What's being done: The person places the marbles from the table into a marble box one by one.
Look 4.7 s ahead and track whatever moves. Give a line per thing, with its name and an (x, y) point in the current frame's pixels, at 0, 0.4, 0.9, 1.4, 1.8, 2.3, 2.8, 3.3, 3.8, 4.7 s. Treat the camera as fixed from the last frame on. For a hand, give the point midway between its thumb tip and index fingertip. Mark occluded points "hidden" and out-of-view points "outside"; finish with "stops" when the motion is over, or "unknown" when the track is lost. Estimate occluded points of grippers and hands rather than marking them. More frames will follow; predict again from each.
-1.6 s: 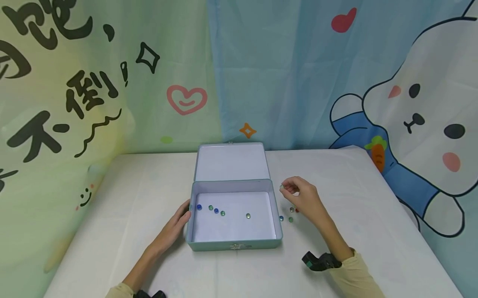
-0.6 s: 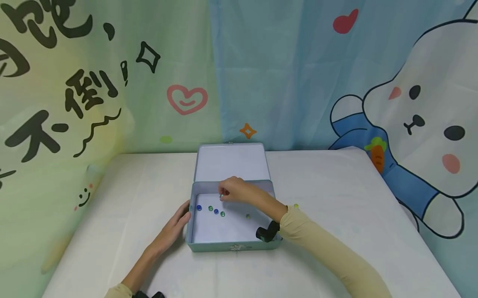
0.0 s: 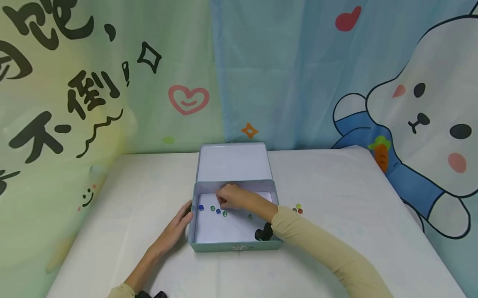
pale green glass marble: (235, 201) (244, 204) (256, 209) stops
red glass marble: (300, 211) (300, 211) (300, 211) (300, 211) (300, 211) (300, 210) (299, 211) (299, 208) (292, 195) (244, 177)
right hand: (227, 205) (227, 205) (226, 196) (282, 175) (305, 205) (302, 210) (303, 210) (302, 208) (296, 196) (249, 180)

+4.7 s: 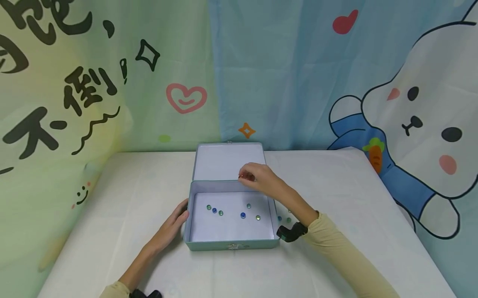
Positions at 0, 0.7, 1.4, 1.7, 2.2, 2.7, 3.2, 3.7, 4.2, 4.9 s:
red glass marble: (240, 176) (215, 190) (218, 196) (220, 199) (223, 206) stops
right hand: (246, 180) (221, 193) (219, 201) (219, 202) (222, 196) (288, 175) (299, 202) (300, 202) stops

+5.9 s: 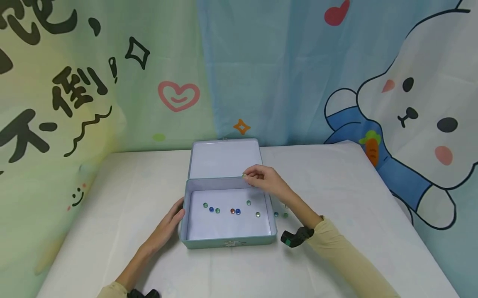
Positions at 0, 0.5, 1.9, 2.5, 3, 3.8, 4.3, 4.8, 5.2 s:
yellow glass marble: (244, 175) (214, 180) (197, 202) (219, 209) stops
right hand: (249, 176) (221, 181) (204, 202) (235, 180) (291, 200) (289, 214) (289, 215) (289, 213) (291, 208)

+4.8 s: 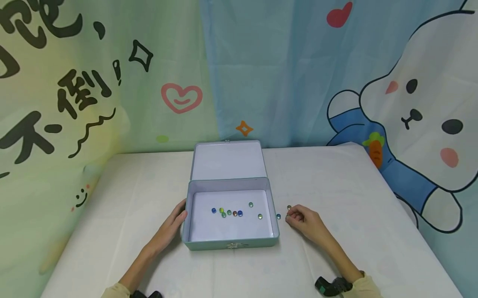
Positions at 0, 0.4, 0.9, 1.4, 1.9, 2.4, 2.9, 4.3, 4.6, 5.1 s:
green glass marble: (288, 217) (289, 212) (283, 190) (242, 172) (205, 190) (202, 204) (203, 206) stops
right hand: (292, 215) (294, 210) (287, 190) (247, 175) (211, 191) (209, 204) (210, 205) (299, 195) (294, 204) (292, 206)

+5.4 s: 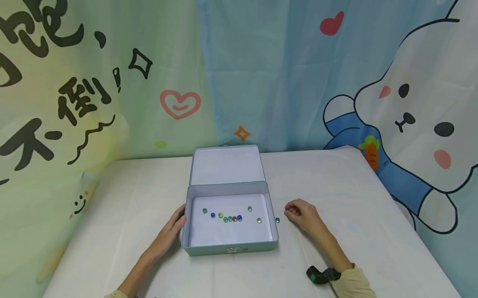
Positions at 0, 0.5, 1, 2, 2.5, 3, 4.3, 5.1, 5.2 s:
clear brownish glass marble: (287, 209) (289, 208) (289, 206) (292, 204) (279, 184) (233, 176) (210, 209) stops
right hand: (290, 209) (292, 206) (293, 204) (295, 199) (283, 179) (239, 177) (217, 208) (220, 203) (222, 201)

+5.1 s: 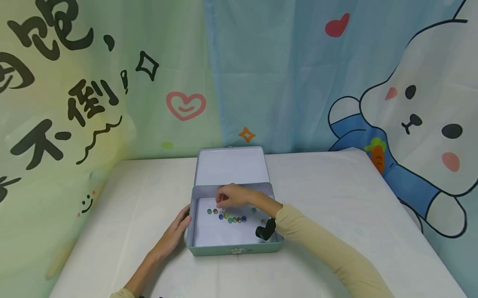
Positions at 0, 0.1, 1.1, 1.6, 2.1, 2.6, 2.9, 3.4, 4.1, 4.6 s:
light blue glass marble: (282, 222) (282, 222) (282, 222) (282, 221) (282, 219) (285, 199) (276, 184) (235, 184) (202, 211) (200, 219)
right hand: (225, 204) (226, 202) (287, 212) (286, 221) (286, 220) (288, 202) (278, 186) (239, 187) (211, 213) (208, 220)

